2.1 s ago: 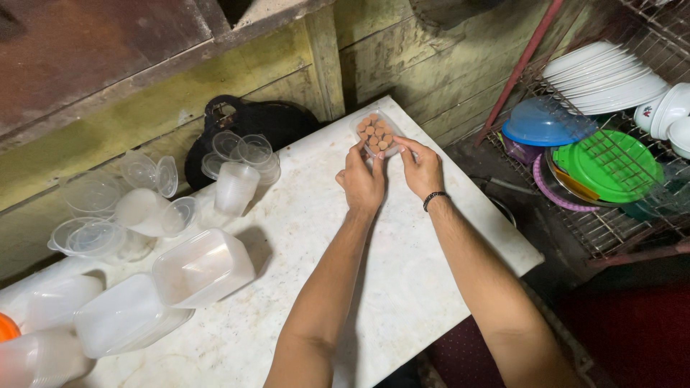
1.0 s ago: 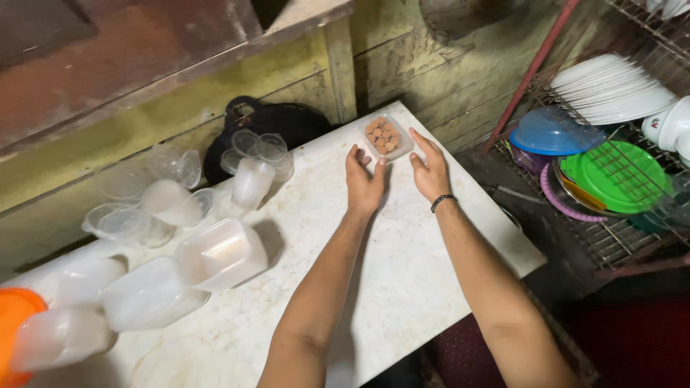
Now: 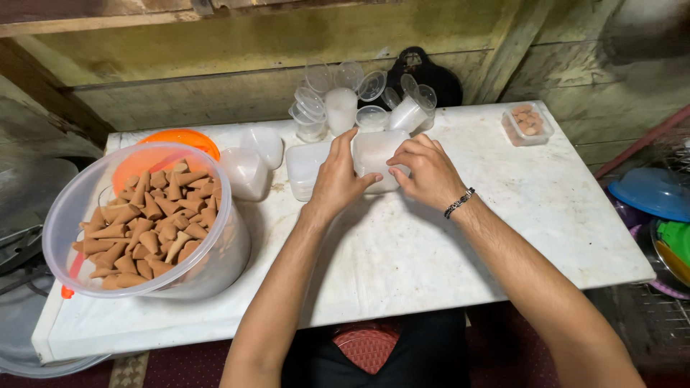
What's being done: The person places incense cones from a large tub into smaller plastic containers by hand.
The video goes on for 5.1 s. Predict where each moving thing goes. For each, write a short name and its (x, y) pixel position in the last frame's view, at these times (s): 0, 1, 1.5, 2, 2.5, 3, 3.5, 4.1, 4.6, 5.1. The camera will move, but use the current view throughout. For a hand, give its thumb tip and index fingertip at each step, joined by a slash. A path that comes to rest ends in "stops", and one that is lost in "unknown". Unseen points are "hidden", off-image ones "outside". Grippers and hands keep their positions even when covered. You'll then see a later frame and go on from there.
small clear square plastic container: (381, 154) (382, 155) (383, 155) (393, 169) (369, 248) (363, 255) (357, 258) stops
brown incense cone: hidden hidden hidden hidden hidden hidden hidden hidden (201, 180) (352, 230)
left hand: (380, 180)/(355, 130) (379, 174)/(351, 122) (380, 174)/(350, 124) (350, 186)/(337, 149) (343, 242)/(343, 228) (330, 245)/(322, 227) (138, 228)/(134, 214) (142, 188)/(144, 178) (128, 188)/(133, 175) (321, 222)/(327, 213)
right hand: (394, 170)/(392, 166) (396, 164)/(394, 163) (396, 160)/(395, 161) (403, 191)/(401, 191) (380, 266)/(377, 270) (364, 281)/(363, 266) (224, 236)/(219, 231) (201, 174)/(199, 170) (205, 181)/(196, 176) (363, 231)/(357, 228)

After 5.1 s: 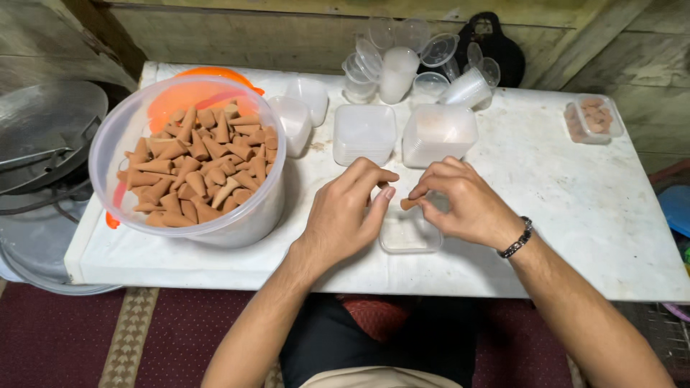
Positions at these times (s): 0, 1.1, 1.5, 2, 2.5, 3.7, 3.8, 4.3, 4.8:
brown incense cone: (410, 203) (385, 219) stops
brown incense cone: hidden hidden hidden hidden hidden (413, 205) (421, 206) (403, 221) (396, 221)
left hand: (388, 190)/(395, 181) (378, 204)/(384, 210) (372, 203)/(375, 196) (230, 150)/(231, 141) (232, 147)/(234, 144) (407, 209)/(405, 203) (413, 212)/(417, 199) (376, 204)/(378, 196) (378, 208)/(382, 205)
right hand: (422, 205)/(415, 201) (393, 220)/(393, 220) (400, 214)/(399, 209) (292, 182)/(271, 168) (291, 189)/(265, 173) (418, 211)/(422, 199) (426, 214)/(430, 205) (414, 224)/(406, 219) (403, 222)/(401, 219)

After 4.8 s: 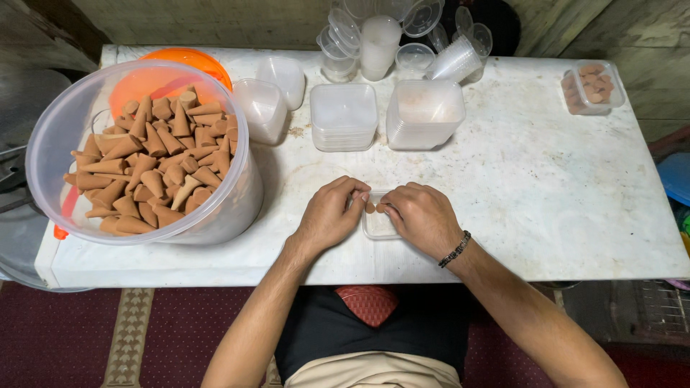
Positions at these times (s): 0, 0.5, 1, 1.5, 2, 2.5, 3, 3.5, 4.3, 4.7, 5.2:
brown incense cone: hidden hidden hidden hidden hidden (310, 166) (389, 217) (398, 209) (390, 207) (390, 207) (398, 207)
left hand: (362, 195)/(367, 192) (362, 196)/(366, 193) (352, 200)/(354, 187) (141, 179)/(149, 162) (175, 182)/(176, 179) (295, 183)/(298, 177) (387, 218)/(398, 173) (383, 206)/(390, 163) (372, 198)/(379, 188) (372, 198)/(379, 188) (342, 192)/(347, 173)
right hand: (389, 210)/(387, 205) (389, 210)/(386, 205) (383, 201)/(381, 193) (231, 190)/(230, 181) (225, 182)/(213, 186) (338, 176)/(327, 177) (415, 206)/(404, 201) (414, 211)/(407, 206) (399, 209)/(396, 207) (401, 211)/(396, 204) (367, 188)/(361, 180)

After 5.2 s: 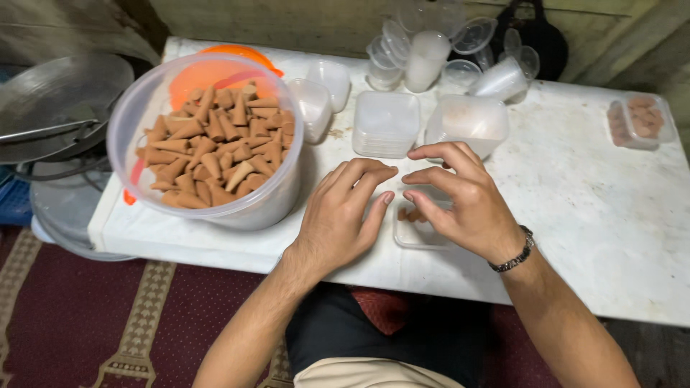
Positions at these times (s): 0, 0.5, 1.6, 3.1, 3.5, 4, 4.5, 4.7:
brown incense cone: hidden hidden (305, 130) (443, 215) hidden hidden hidden hidden
left hand: (389, 192)/(396, 174) (187, 131)/(192, 121) (303, 129)/(318, 113) (408, 203)/(412, 194) (406, 199)/(410, 188) (341, 182)/(351, 156) (216, 181)/(200, 164) (215, 172)/(207, 156)
right hand: (411, 192)/(406, 183) (268, 166)/(266, 160) (344, 184)/(341, 158) (443, 219)/(445, 216) (450, 218)/(451, 207) (361, 193)/(356, 179) (270, 196)/(261, 178) (274, 197)/(258, 185)

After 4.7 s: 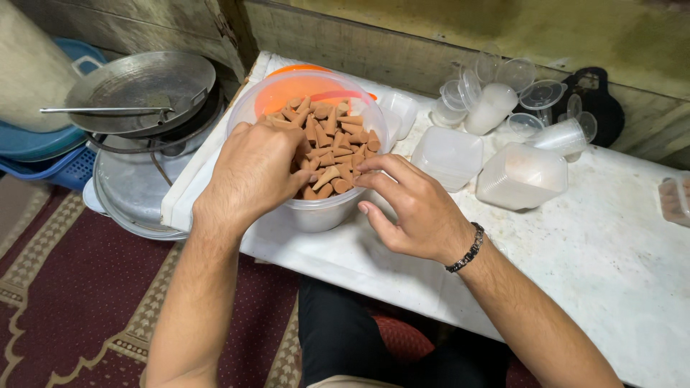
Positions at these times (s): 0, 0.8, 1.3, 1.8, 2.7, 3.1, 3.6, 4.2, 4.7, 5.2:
brown incense cone: hidden (446, 222) (502, 258) (464, 252) (451, 255) stops
brown incense cone: hidden hidden hidden hidden hidden hidden hidden hidden (450, 177) (500, 250)
left hand: (308, 171)/(303, 155) (447, 230)/(460, 174) (496, 269)/(518, 221) (450, 229)/(456, 221) (450, 233)/(455, 230) (439, 220)/(447, 206) (313, 122)/(311, 118) (323, 141)/(322, 127) (449, 184)/(465, 163) (500, 256)/(513, 226)
right hand: (365, 200)/(354, 187) (473, 225)/(468, 202) (518, 263)/(514, 252) (474, 261)/(472, 257) (464, 263)/(462, 253) (462, 226)/(458, 220) (374, 175)/(349, 180) (384, 180)/(354, 181) (495, 212)/(488, 202) (512, 256)/(510, 251)

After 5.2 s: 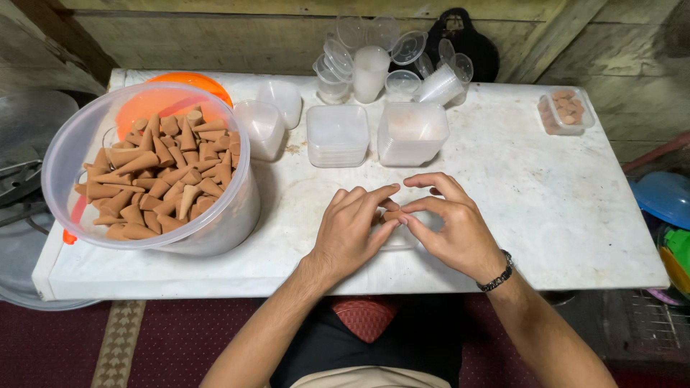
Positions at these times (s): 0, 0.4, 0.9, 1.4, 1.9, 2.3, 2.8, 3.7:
brown incense cone: (394, 216) (382, 229) (377, 222) (377, 223) (367, 231) hidden hidden hidden
left hand: (396, 220)/(397, 189) (359, 208)/(362, 190) (367, 211)/(369, 195) (368, 211)/(371, 195) (341, 205)/(346, 188) (160, 187)/(163, 176) (167, 202)/(158, 194) (168, 172)/(165, 174)
right hand: (406, 218)/(402, 213) (388, 233)/(387, 230) (382, 233)/(381, 229) (378, 233)/(378, 229) (365, 219)/(359, 213) (221, 190)/(196, 193) (211, 181)/(181, 191) (223, 179)/(197, 182)

